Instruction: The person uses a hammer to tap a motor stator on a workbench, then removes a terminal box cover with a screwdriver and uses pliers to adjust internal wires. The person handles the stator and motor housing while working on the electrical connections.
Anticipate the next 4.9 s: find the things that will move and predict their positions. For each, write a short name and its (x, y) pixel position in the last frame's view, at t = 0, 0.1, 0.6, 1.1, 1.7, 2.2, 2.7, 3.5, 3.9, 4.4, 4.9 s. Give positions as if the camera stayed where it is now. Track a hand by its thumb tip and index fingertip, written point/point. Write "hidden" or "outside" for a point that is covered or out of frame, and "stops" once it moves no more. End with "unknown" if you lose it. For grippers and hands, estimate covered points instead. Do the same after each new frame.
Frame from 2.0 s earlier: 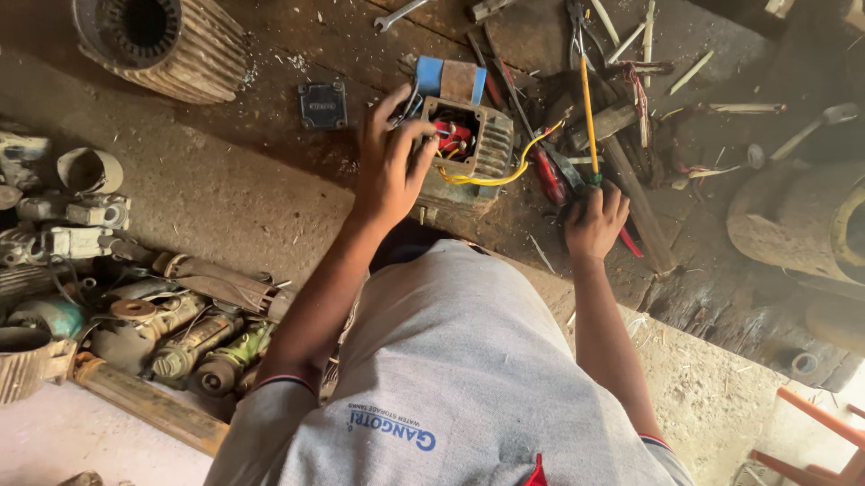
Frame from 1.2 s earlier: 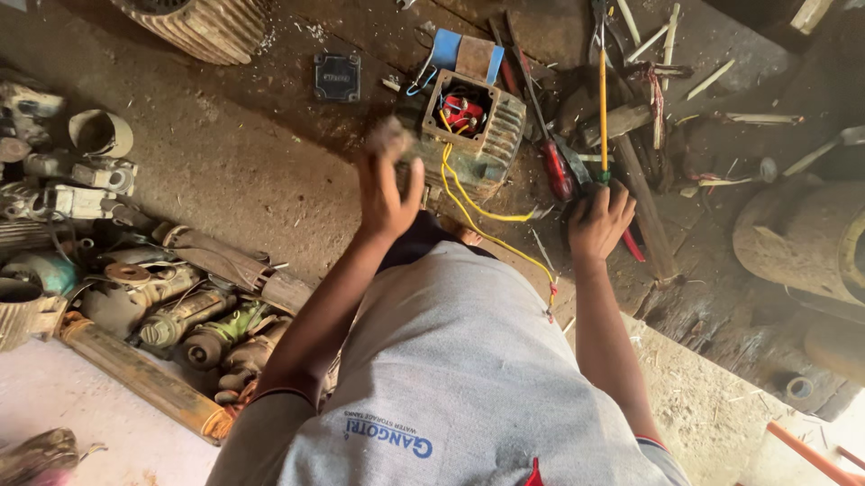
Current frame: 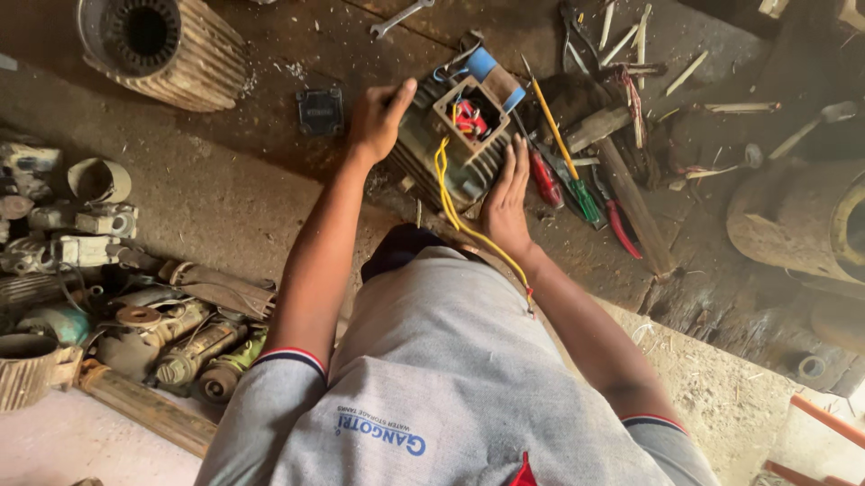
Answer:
finned motor housing with blue capacitor and yellow wires: (454, 132) (452, 132) (464, 122) (454, 161) (455, 146) (454, 140) (451, 140) (449, 142) (457, 145) (451, 149) (463, 136)
left hand: (408, 84)/(392, 119) (407, 76)/(388, 106) (442, 77)/(420, 99) (494, 217)/(466, 191) (401, 208)/(381, 186) (434, 203)/(421, 152) (434, 207)/(417, 154) (432, 211)/(408, 149) (436, 208)/(414, 144) (444, 213)/(396, 118) (489, 183)/(417, 106)
right hand: (447, 208)/(509, 147) (452, 176)/(510, 139) (464, 201)/(520, 142) (549, 223)/(544, 211) (552, 206)/(560, 198) (550, 201)/(558, 199) (546, 202)/(557, 198) (544, 197)/(555, 191) (551, 195)/(557, 191) (547, 198)/(559, 176) (530, 206)/(551, 191)

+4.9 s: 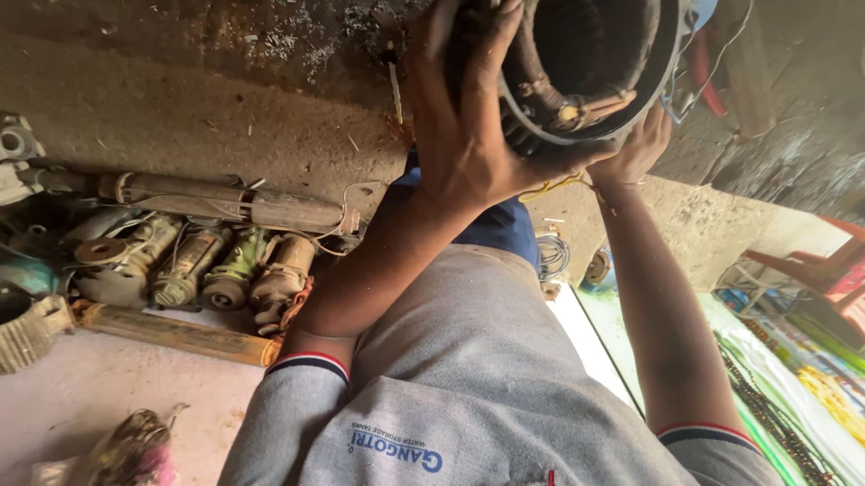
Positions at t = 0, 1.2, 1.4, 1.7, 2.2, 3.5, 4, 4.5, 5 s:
finned motor housing with blue capacitor and yellow wires: (568, 57) (561, 109) (578, 110) (595, 94) (552, 20) (543, 78) (428, 5) (434, 2) (436, 1)
left hand: (611, 147)/(500, 12) (556, 200)/(495, 117) (624, 217)/(618, 129) (666, 185)/(652, 95) outside (434, 26)/outside outside outside outside
right hand: (597, 105)/(629, 80) (623, 123)/(645, 118) (629, 137)/(660, 132) (645, 150)/(671, 137) (615, 143)/(613, 119) (532, 188)/(575, 151) (429, 128)/(410, 52) (461, 140)/(471, 89) (477, 123)/(483, 87)

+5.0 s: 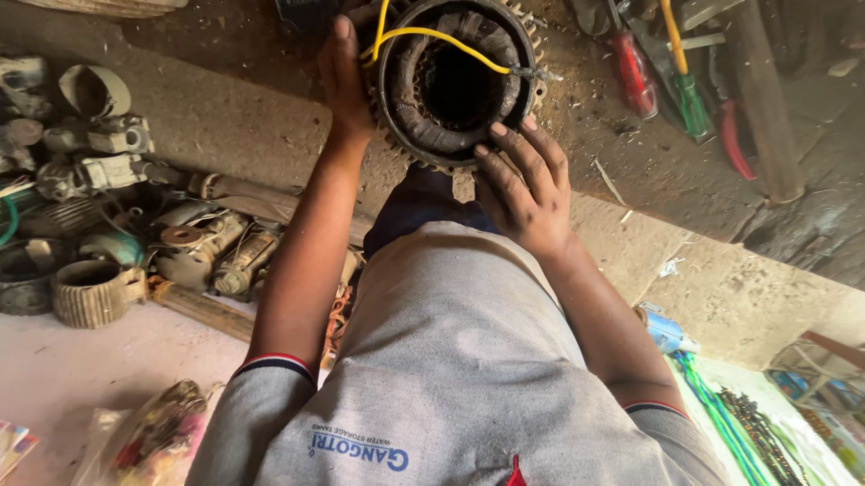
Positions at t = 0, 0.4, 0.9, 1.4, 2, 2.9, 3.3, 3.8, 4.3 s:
finned motor housing with blue capacitor and yellow wires: (454, 81) (451, 81) (448, 95) (435, 88) (453, 85) (550, 150) (622, 149) (566, 163) (482, 53)
left hand: (341, 35)/(389, 17) (359, 51)/(361, 14) (328, 45)/(377, 23) (323, 34)/outside (349, 27)/(376, 41) (455, 151)/(458, 100) (634, 60)/(586, 89) (504, 150)/(501, 130) (403, 41)/(403, 42)
right hand: (481, 174)/(482, 148) (482, 172)/(480, 151) (465, 191)/(474, 173) (425, 185)/(437, 178) (404, 210)/(418, 190) (614, 207)/(631, 160) (608, 203)/(627, 188) (572, 218)/(586, 169) (620, 26)/(571, 14)

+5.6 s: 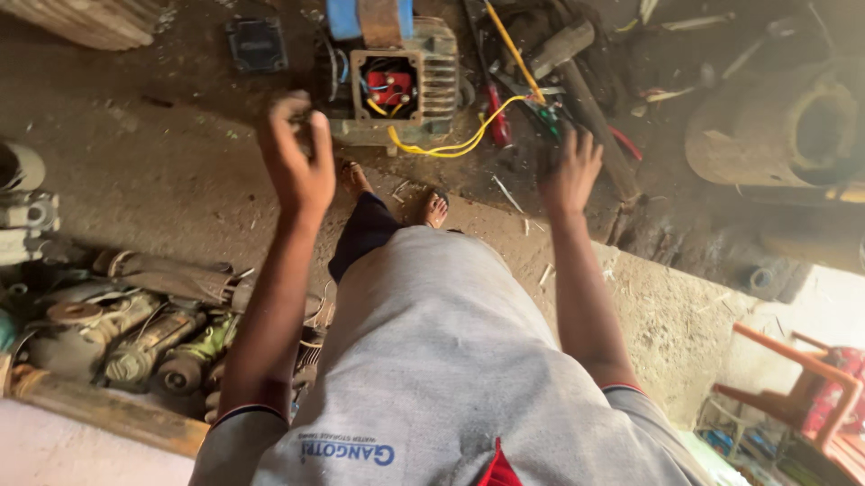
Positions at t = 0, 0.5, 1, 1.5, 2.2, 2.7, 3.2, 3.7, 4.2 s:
screwdriver with yellow shaft and green handle: (522, 68) (524, 81) (474, 65) stops
red-handled pliers: (624, 143) (624, 143) (608, 136) (593, 129) (570, 175) (462, 183) (497, 159) (497, 145) (497, 159)
left hand: (322, 119)/(305, 105) (383, 92)/(375, 79) (347, 129)/(344, 106) (352, 131)/(336, 98) (390, 159)/(381, 132) (434, 202)/(437, 186) (356, 120)/(345, 109) (344, 106)/(325, 72) (304, 97)/(303, 97)
right hand: (543, 148)/(565, 125) (530, 155)/(540, 136) (591, 139)/(603, 118) (599, 149)/(596, 136) (646, 129)/(665, 141) (552, 178)/(496, 172) (615, 203)/(548, 163) (611, 185)/(558, 146) (617, 196)/(557, 154)

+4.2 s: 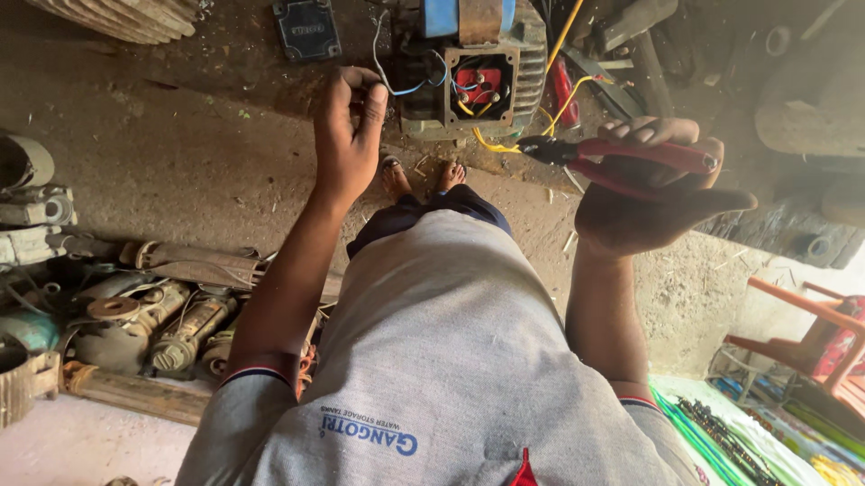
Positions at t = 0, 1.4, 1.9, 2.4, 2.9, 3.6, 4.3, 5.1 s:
finned motor housing with blue capacitor and yellow wires: (476, 76) (415, 80) (417, 78) (419, 81) (416, 79) (419, 74) (405, 73) (398, 80)
red-handled pliers: (611, 159) (562, 160) (500, 72) (500, 67) (498, 72) (505, 70) (555, 115) (388, 107)
left hand: (383, 88)/(380, 87) (452, 98)/(420, 99) (455, 140)/(419, 119) (390, 146)/(386, 150) (453, 128)/(423, 117) (422, 114)/(426, 105) (376, 118)/(366, 105) (385, 102)/(382, 71)
right hand: (754, 203)/(689, 157) (577, 127)/(562, 121) (461, 71)/(482, 31) (461, 66)/(486, 28) (463, 60)/(481, 31) (465, 59)/(480, 34) (622, 41)/(628, 21) (478, 100)/(472, 55)

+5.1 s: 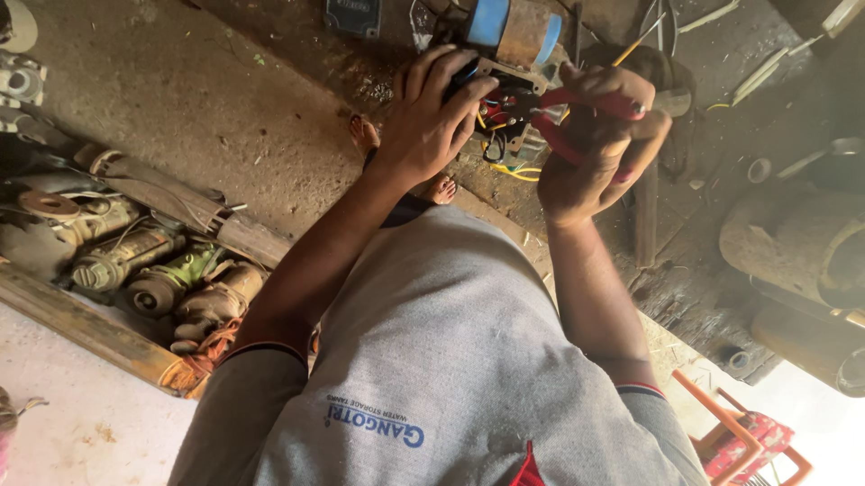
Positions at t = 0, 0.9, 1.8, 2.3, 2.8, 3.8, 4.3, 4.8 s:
finned motor housing with blue capacitor and yellow wires: (500, 92) (518, 94) (504, 94) (504, 86) (513, 94) (502, 86) (501, 92) (512, 86)
red-handled pliers: (561, 119) (546, 119) (575, 95) (556, 116) (560, 105) (534, 126) (526, 114) (547, 155)
left hand: (474, 107)/(489, 79) (517, 128)/(536, 96) (491, 97)/(513, 75) (496, 100)/(507, 82) (510, 130)/(514, 92) (516, 131)/(529, 95) (518, 136)/(526, 100) (511, 141)/(510, 115)
right hand: (621, 142)/(618, 101) (568, 178)/(550, 52) (685, 97)/(644, 69) (594, 140)/(601, 129) (586, 178)/(526, 101) (521, 209)/(585, 75) (517, 144)/(512, 77) (586, 187)/(509, 93)

